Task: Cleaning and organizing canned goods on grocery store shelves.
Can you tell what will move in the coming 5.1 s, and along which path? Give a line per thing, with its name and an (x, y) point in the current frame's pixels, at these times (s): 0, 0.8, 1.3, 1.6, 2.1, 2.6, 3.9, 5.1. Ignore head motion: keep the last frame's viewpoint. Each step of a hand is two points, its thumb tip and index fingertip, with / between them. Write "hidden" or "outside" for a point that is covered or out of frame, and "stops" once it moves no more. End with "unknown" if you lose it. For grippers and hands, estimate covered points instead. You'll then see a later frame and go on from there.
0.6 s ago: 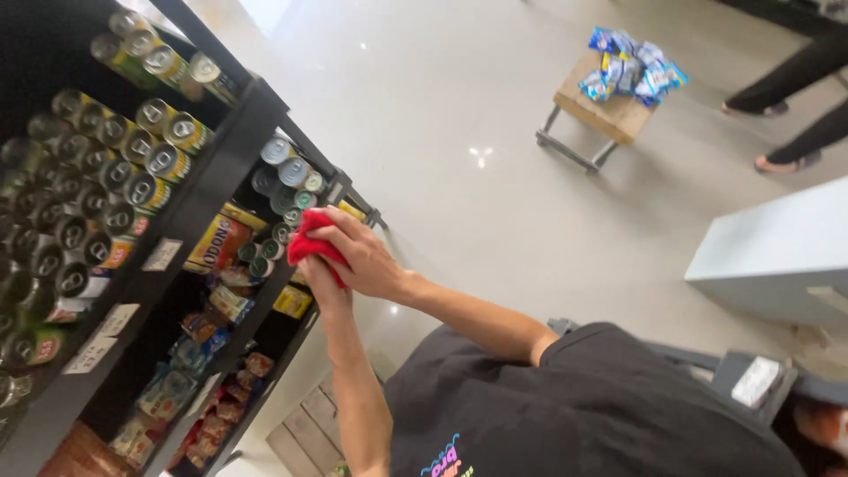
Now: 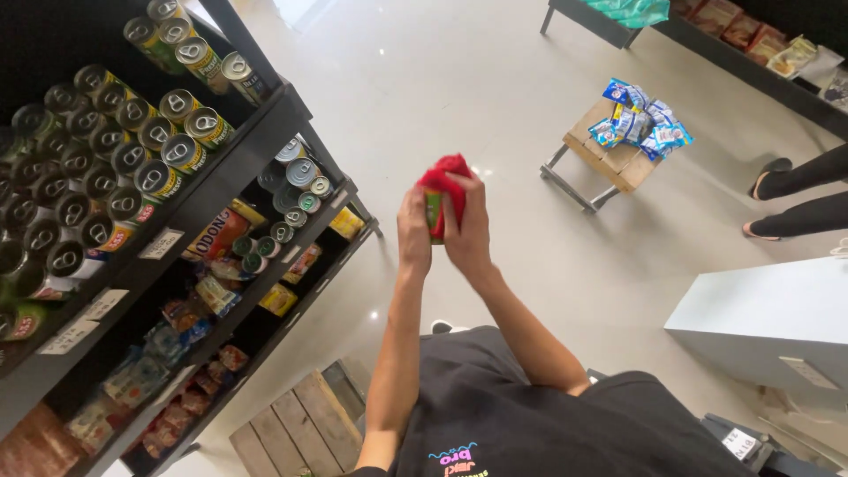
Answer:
green and yellow juice can: (435, 213) (383, 230) (332, 258) (299, 276) (302, 296) (293, 305) (234, 322) (250, 339)
red cleaning cloth: (448, 183) (389, 174) (316, 261) (310, 269) (307, 238) (305, 302) (278, 293) (291, 336)
left hand: (420, 187)/(436, 187) (379, 214)/(384, 208) (306, 247)/(322, 229) (265, 274)/(302, 238) (339, 303)/(298, 276) (325, 299)/(288, 282) (194, 340)/(237, 305) (214, 350)/(253, 318)
right hand: (440, 199)/(443, 176) (392, 165)/(388, 152) (325, 258)/(317, 245) (309, 277)/(306, 261) (302, 234)/(284, 207) (313, 304)/(283, 292) (274, 293)/(256, 276) (276, 335)/(269, 326)

